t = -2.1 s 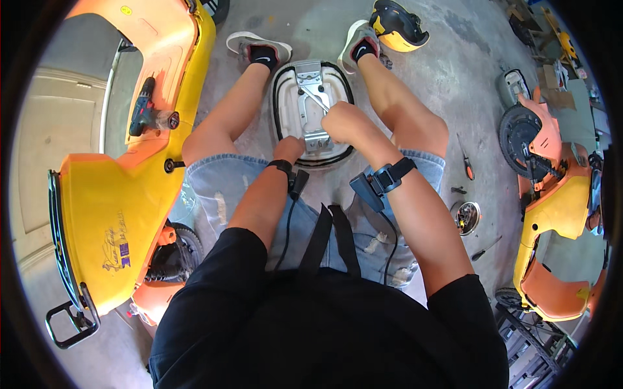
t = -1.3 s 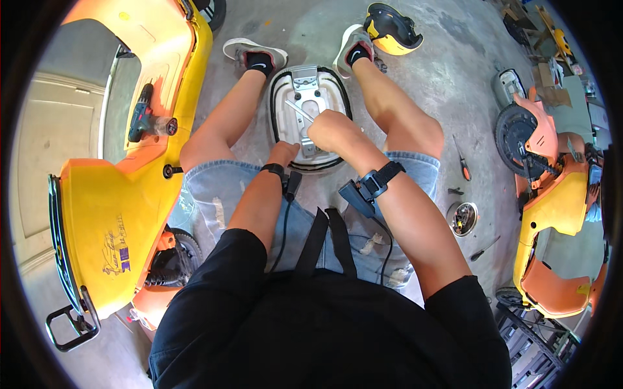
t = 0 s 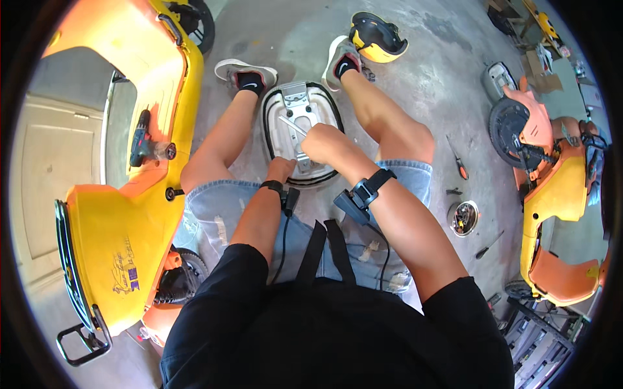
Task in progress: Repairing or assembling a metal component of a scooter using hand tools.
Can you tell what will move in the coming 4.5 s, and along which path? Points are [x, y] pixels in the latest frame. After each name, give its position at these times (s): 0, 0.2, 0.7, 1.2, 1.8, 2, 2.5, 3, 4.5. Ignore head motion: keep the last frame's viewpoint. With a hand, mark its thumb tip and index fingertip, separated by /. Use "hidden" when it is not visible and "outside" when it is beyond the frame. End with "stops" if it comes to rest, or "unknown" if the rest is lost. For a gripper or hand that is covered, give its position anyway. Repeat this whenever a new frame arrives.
silver T-handle socket wrench: [302, 132] [302, 129] [308, 137] [325, 147] [341, 151] [346, 152] [340, 148] [321, 134] [336, 143]
left hand: [295, 161]/[285, 167] [287, 158]/[286, 169] [304, 142]/[309, 144] [301, 161]/[304, 150] [301, 170]/[299, 153] [316, 165]/[314, 149] [326, 168]/[324, 163] [321, 152]/[320, 150] [302, 160]/[300, 145]
right hand: [313, 147]/[315, 149] [314, 144]/[317, 147] [312, 153]/[316, 163] [326, 163]/[325, 168] [337, 140]/[333, 145] [341, 142]/[335, 147] [327, 147]/[325, 158] [314, 132]/[316, 112] [329, 131]/[333, 128]

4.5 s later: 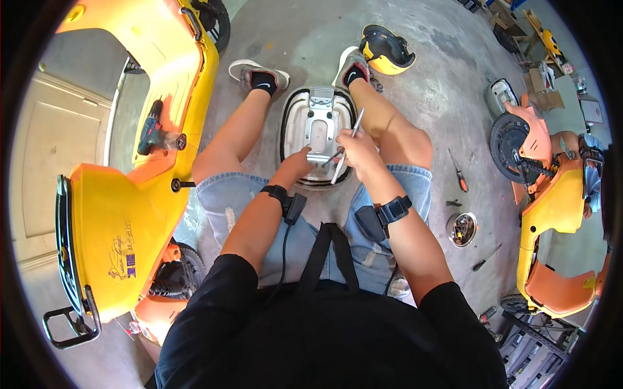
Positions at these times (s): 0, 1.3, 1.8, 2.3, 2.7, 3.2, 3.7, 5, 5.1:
silver T-handle socket wrench: [346, 149] [360, 142] [359, 138] [356, 140] [355, 140] [360, 136] [355, 136] [321, 147] [326, 147]
left hand: [310, 164]/[308, 149] [298, 139]/[303, 134] [292, 139]/[297, 139] [289, 133]/[295, 143] [290, 133]/[296, 145] [283, 127]/[290, 139] [288, 133]/[293, 145] [302, 154]/[303, 155] [303, 154]/[305, 155]
right hand: [340, 136]/[344, 134] [382, 117]/[376, 131] [390, 118]/[384, 131] [385, 117]/[380, 132] [384, 117]/[379, 132] [394, 117]/[391, 128] [383, 114]/[379, 125] [312, 132]/[311, 147] [314, 131]/[311, 146]

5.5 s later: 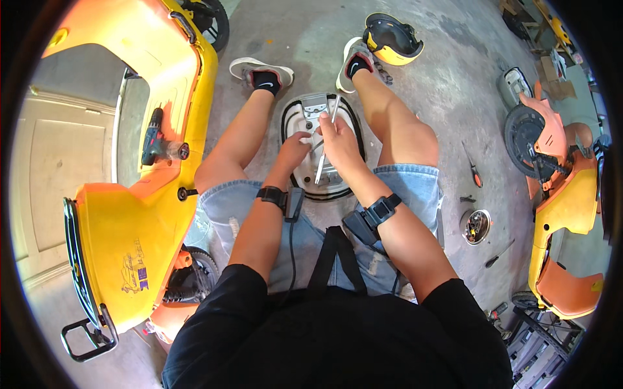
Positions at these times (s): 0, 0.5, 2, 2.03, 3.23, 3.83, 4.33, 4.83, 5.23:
silver T-handle socket wrench: [326, 139] [306, 154] [288, 137] [289, 135] [308, 151] [295, 142] [296, 135] [293, 140] [287, 133]
left hand: [305, 148]/[302, 137] [312, 149]/[313, 143] [311, 152]/[312, 148] [315, 158]/[316, 153] [321, 149]/[316, 148] [316, 144]/[308, 146] [313, 139]/[307, 141] [312, 141]/[306, 142] [304, 140]/[300, 139]
right hand: [318, 115]/[315, 127] [314, 124]/[321, 102] [284, 156]/[290, 153] [286, 154]/[291, 150] [317, 126]/[329, 136] [310, 121]/[313, 113] [293, 193]/[312, 193] [294, 189]/[300, 176] [308, 167]/[317, 160]

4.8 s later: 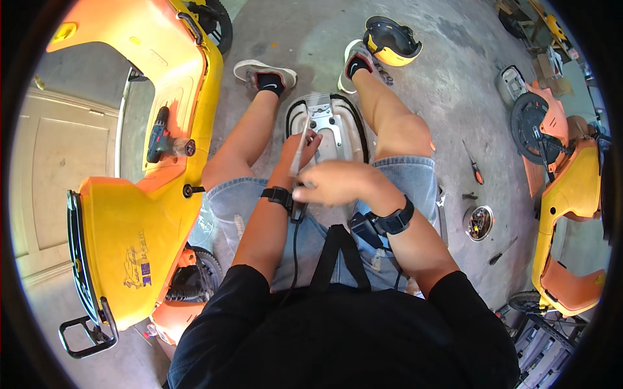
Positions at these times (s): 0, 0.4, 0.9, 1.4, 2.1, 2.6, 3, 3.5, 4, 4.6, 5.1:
silver T-handle socket wrench: [304, 136] [298, 130] [302, 133] [307, 141] [301, 133] [301, 128] [295, 125] [300, 121] [304, 122] [298, 127] [292, 130]
left hand: [321, 139]/[315, 140] [313, 138]/[309, 137] [318, 138]/[312, 144] [324, 141]/[316, 144] [315, 135]/[308, 143] [317, 136]/[311, 137] [310, 133]/[306, 137] [315, 130]/[311, 134] [318, 135]/[312, 140] [315, 132]/[309, 138] [311, 129]/[304, 134]
right hand: [305, 180]/[311, 169] [319, 160]/[327, 154] [325, 137]/[332, 122] [331, 123]/[324, 102] [330, 134]/[329, 112] [331, 126]/[330, 103] [296, 169]/[286, 165] [308, 198]/[289, 197] [334, 129]/[333, 107] [318, 198]/[305, 193] [318, 161]/[312, 148]

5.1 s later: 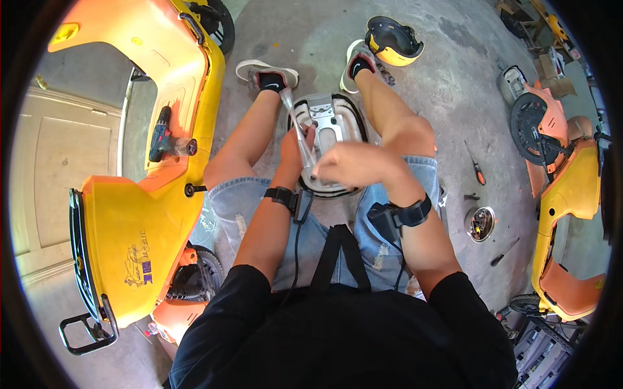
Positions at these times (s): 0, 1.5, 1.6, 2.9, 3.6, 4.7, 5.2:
silver T-handle socket wrench: [298, 129] [303, 125] [301, 126] [301, 135] [300, 147] [313, 147] [308, 145]
left hand: [316, 129]/[310, 133] [318, 129]/[311, 138] [319, 129]/[312, 138] [320, 132]/[311, 138] [330, 140]/[323, 143] [327, 141]/[319, 145] [324, 142]/[318, 141]
right hand: [322, 160]/[317, 147] [324, 197]/[314, 188] [322, 206]/[310, 199] [315, 202]/[314, 200] [291, 187]/[293, 184] [338, 142]/[347, 132] [334, 146]/[346, 147]

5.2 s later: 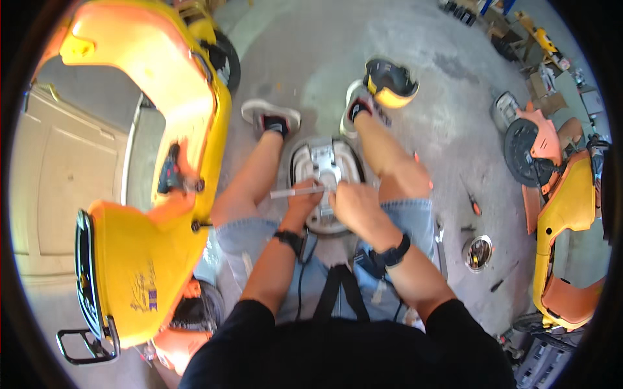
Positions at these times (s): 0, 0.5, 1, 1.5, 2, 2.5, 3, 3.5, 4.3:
silver T-handle socket wrench: [310, 191] [303, 200] [305, 186] [313, 186] [322, 185] [332, 184] [345, 183] [340, 191] [332, 205]
left hand: [324, 186]/[318, 186] [323, 194]/[321, 188] [321, 187]/[318, 181] [324, 201]/[324, 196] [332, 216]/[328, 215] [340, 214]/[338, 215] [349, 230]/[342, 228] [356, 226]/[344, 216] [327, 180]/[313, 186]
right hand: [334, 193]/[344, 193] [322, 194]/[324, 193] [323, 194]/[323, 189] [325, 187]/[330, 190] [340, 207]/[338, 204] [335, 208]/[339, 202] [343, 197]/[351, 196] [342, 213]/[347, 210] [327, 209]/[334, 216]

